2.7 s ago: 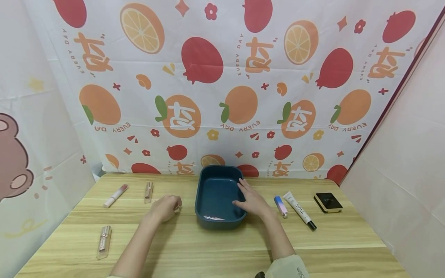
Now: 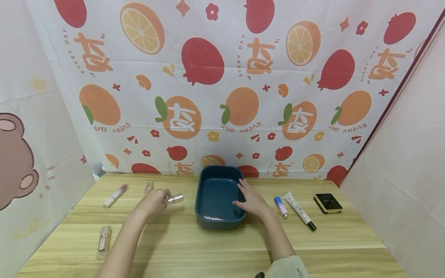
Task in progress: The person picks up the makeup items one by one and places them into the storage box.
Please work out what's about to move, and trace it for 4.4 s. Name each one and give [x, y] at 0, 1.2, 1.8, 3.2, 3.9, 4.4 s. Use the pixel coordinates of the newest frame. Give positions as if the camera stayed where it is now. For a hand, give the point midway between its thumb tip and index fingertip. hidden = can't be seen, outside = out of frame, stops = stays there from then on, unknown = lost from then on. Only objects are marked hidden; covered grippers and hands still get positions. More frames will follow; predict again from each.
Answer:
rose gold lipstick with clear case: [173, 199] [184, 194] [187, 193] [196, 193] [205, 195] [210, 196]
left hand: [155, 204] [165, 197] [169, 197] [178, 197] [188, 198] [193, 198]

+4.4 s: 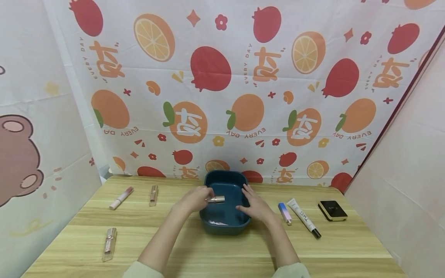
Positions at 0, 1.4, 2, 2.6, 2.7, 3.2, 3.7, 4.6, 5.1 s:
rose gold lipstick with clear case: [216, 199] [225, 211] [226, 214] [225, 216] stops
left hand: [198, 202] [208, 212] [209, 215] [210, 214] [210, 214] [210, 212] [209, 211] [208, 201] [179, 183]

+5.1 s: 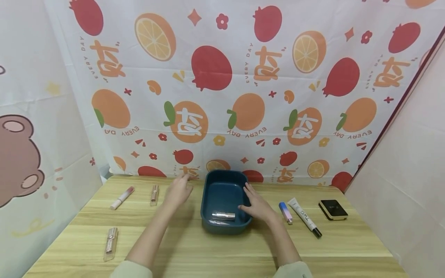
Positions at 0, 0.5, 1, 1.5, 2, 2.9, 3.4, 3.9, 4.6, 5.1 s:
rose gold lipstick with clear case: [154, 194] hidden hidden hidden hidden hidden hidden hidden hidden [160, 183]
left hand: [180, 183] [161, 184] [152, 188] [150, 190] [146, 191] [144, 193] [142, 195] [142, 193] [144, 192] [147, 186]

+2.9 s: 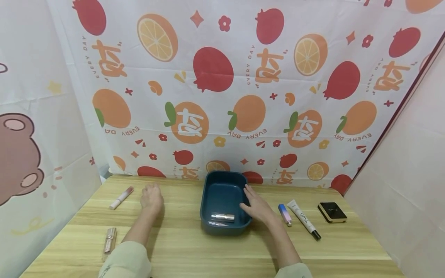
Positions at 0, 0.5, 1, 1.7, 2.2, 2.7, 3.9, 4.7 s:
rose gold lipstick with clear case: hidden hidden hidden hidden [159, 184] [164, 181] [180, 176] [196, 176]
left hand: [143, 193] [142, 195] [141, 193] [143, 192] [147, 187] [152, 183] [165, 177] [183, 176]

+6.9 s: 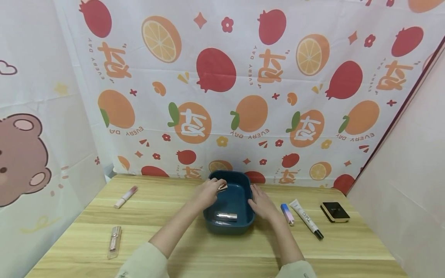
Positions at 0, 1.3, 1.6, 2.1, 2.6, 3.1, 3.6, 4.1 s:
rose gold lipstick with clear case: [221, 188] [227, 192] [230, 195] [231, 198] [232, 201] [232, 203] [231, 209] [228, 209]
left hand: [209, 189] [215, 194] [218, 196] [220, 200] [221, 203] stops

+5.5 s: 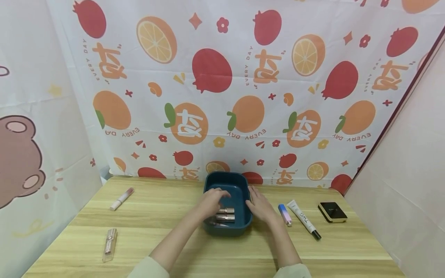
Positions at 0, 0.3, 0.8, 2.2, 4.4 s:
left hand: [214, 202] [212, 202] [204, 200] [173, 196] unknown

